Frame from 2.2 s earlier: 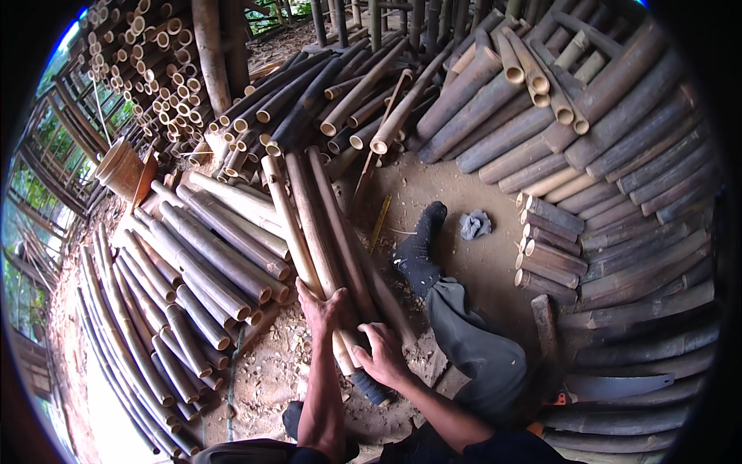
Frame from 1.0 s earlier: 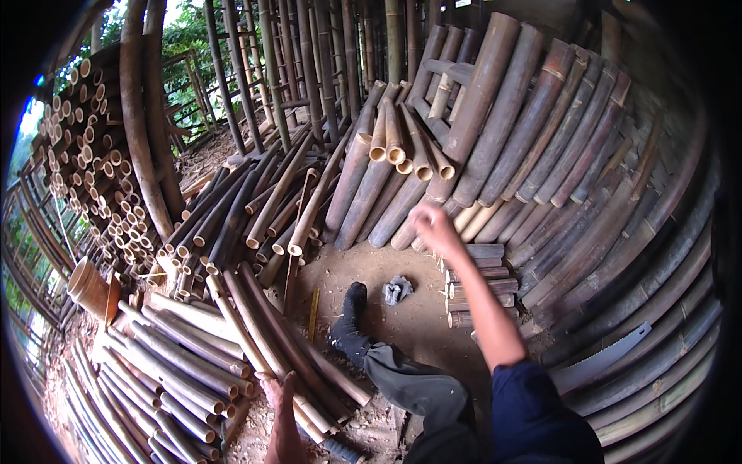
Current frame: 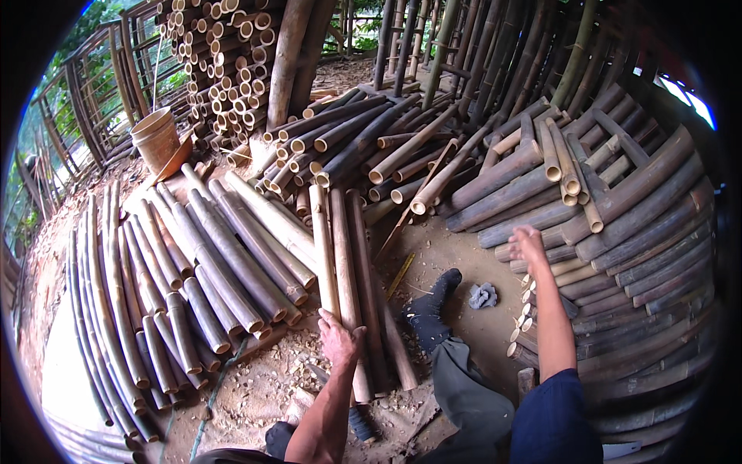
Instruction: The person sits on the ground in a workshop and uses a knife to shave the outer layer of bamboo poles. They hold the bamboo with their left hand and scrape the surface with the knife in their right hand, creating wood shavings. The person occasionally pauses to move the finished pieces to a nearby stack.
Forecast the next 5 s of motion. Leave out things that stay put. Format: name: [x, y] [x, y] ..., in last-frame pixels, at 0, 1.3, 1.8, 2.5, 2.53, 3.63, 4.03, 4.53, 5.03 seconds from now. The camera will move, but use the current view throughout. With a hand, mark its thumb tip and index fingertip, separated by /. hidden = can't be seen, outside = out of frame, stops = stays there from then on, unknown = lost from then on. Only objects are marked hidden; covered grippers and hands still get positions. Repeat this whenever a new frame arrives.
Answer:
brown bamboo pole: [366, 284] [369, 277] [386, 286] [382, 282] stops
pale bamboo pole: [329, 292] [386, 298] [370, 304] [363, 299] stops
slim gray-brown bamboo pole: [583, 191] [583, 191] [583, 191] [583, 191] [583, 191] [595, 163] [587, 172] stops
left hand: [363, 331]/[317, 312] [391, 343]/[363, 313] [386, 333]/[348, 321] [336, 288]/[331, 261] [323, 285]/[321, 257] [298, 376]/[295, 358] [292, 389]/[286, 373] [279, 389]/[273, 371] [293, 394]/[284, 377]
right hand: [515, 227]/[514, 229] [394, 361]/[413, 349] [391, 365]/[412, 355] [491, 277]/[497, 277] [509, 264]/[514, 264] [614, 193]/[608, 203] [589, 196]/[601, 191] [570, 199]/[582, 182] [566, 182]/[577, 179]

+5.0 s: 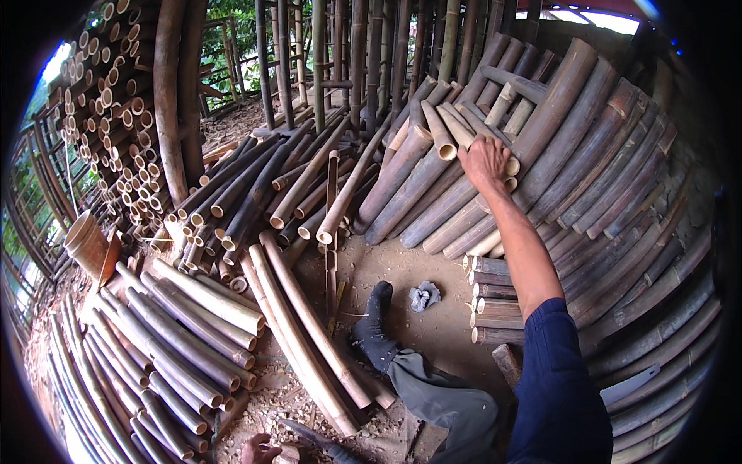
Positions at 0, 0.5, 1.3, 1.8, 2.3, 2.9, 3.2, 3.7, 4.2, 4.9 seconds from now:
black-handled knife: [320, 441] [320, 441] [320, 441] [325, 436] [303, 451] [290, 453] [286, 455] stops
brown bamboo pole with a node near its end: [437, 128] [438, 124] [220, 340] outside outside outside outside outside outside outside
left hand: [281, 450]/[268, 437] [278, 455]/[265, 445] [176, 398]/[185, 374] outside outside outside outside outside outside outside
right hand: [464, 153]/[476, 145] [437, 141]/[455, 141] [381, 426]/[356, 417] [349, 460]/[352, 439] outside/[331, 463] outside/[321, 463] outside/[317, 461] outside/[318, 463] stops

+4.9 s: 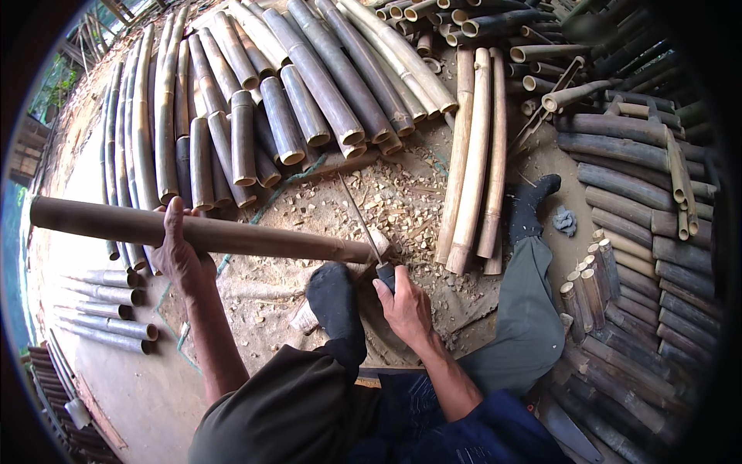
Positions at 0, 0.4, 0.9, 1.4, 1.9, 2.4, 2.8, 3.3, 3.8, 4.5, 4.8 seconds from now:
black-handled knife: [372, 242] [372, 242] [377, 240] [377, 246] [378, 242] [373, 239] [374, 239] [378, 242] [372, 245] [379, 238] [411, 235]
brown bamboo pole with a node near its end: [206, 234] [206, 229] [209, 232] [208, 229] [208, 226] [207, 225] [207, 229] [206, 243] [206, 233] [97, 140] [187, 163]
left hand: [181, 200]/[170, 202] [187, 200]/[174, 195] [180, 200]/[170, 202] [183, 204]/[172, 198] [189, 202]/[177, 195] [184, 198]/[174, 196] [187, 203]/[174, 197] [194, 234]/[176, 205] [206, 230]/[184, 193] [124, 150]/[120, 150] [137, 173]/[151, 152]
right hand: [378, 283]/[395, 280] [379, 281]/[394, 279] [380, 285]/[396, 280] [382, 285]/[398, 282] [386, 280]/[401, 276] [382, 276]/[398, 270] [383, 280]/[398, 275] [383, 286]/[399, 279] [382, 286]/[397, 281] [377, 281]/[384, 277] [399, 278]/[405, 273]

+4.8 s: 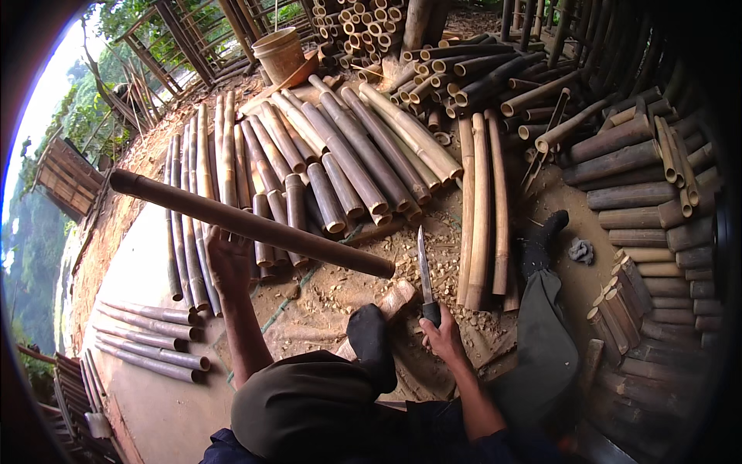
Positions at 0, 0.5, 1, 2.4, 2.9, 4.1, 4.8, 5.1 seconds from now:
black-handled knife: [425, 281] [403, 287] [399, 293] [403, 286] [398, 291] [402, 297] [389, 286] [394, 294]
brown bamboo pole with a node near its end: [250, 226] [263, 269] [257, 278] [266, 274] [261, 269] [261, 280] stops
left hand: [214, 227]/[223, 216] [249, 247]/[241, 247] [254, 249]/[241, 252] [265, 262]/[248, 248] [265, 264]/[247, 247] [256, 270]/[241, 259] [245, 264]/[232, 265] [248, 268]/[234, 264]
right hand: [419, 318]/[425, 315] [410, 323]/[421, 313] [407, 316]/[419, 315] [403, 322]/[415, 320] [404, 319]/[417, 316] [405, 326]/[419, 323] [396, 319]/[411, 317] [400, 321]/[413, 318]

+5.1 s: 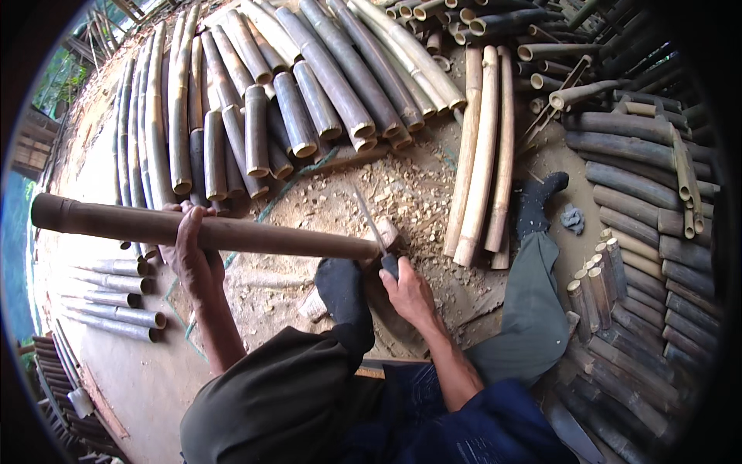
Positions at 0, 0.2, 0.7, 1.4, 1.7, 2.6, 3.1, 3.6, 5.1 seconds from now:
black-handled knife: [377, 238] [385, 236] [384, 236] [384, 223] [381, 231] [380, 229] [385, 236] [389, 243] [394, 256]
brown bamboo pole with a node near its end: [209, 232] [210, 234] [213, 225] [213, 227] [213, 226] [211, 228] [210, 227] [236, 193] [403, 65]
left hand: [197, 212]/[180, 207] [201, 216]/[183, 204] [200, 201]/[186, 200] [193, 200]/[181, 203] [197, 205]/[179, 200] [192, 202]/[181, 202] [202, 210]/[183, 195] [285, 217]/[269, 198] [366, 255]/[357, 240]
right hand: [383, 271]/[397, 268] [383, 275]/[398, 270] [390, 270]/[406, 268] [384, 269]/[400, 265] [387, 270]/[402, 267] [387, 274]/[401, 268] [387, 274]/[401, 267] [386, 274]/[388, 281] [492, 223]/[512, 217]

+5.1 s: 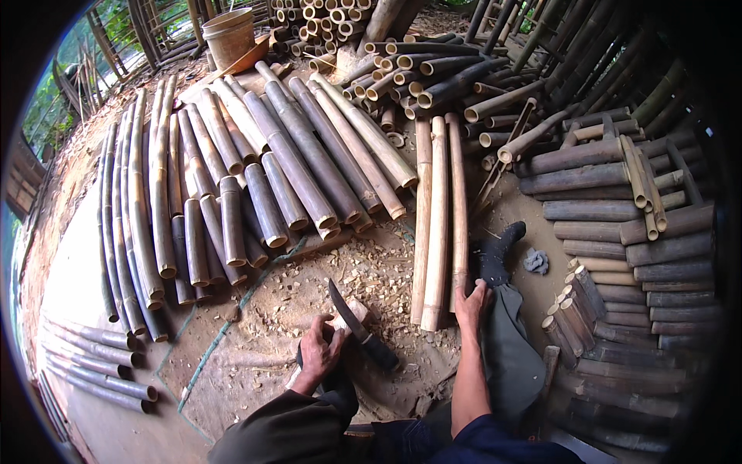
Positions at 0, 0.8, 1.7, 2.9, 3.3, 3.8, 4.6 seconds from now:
black-handled knife: [359, 331] hidden [342, 317] [341, 314] [350, 311] [343, 308] [350, 304]
brown bamboo pole: [459, 211] [300, 241] [212, 317] [206, 315] [201, 301] [202, 310] [200, 303]
left hand: [334, 333]/[324, 321] [271, 251]/[279, 237] [200, 294]/[193, 298] [196, 294]/[184, 294] [209, 284]/[194, 280] [197, 283]/[182, 283] [208, 288]/[189, 282]
right hand: [447, 284]/[466, 273] [381, 366]/[396, 334] [359, 352]/[365, 332] [356, 350]/[368, 343] [363, 341]/[374, 335] stops

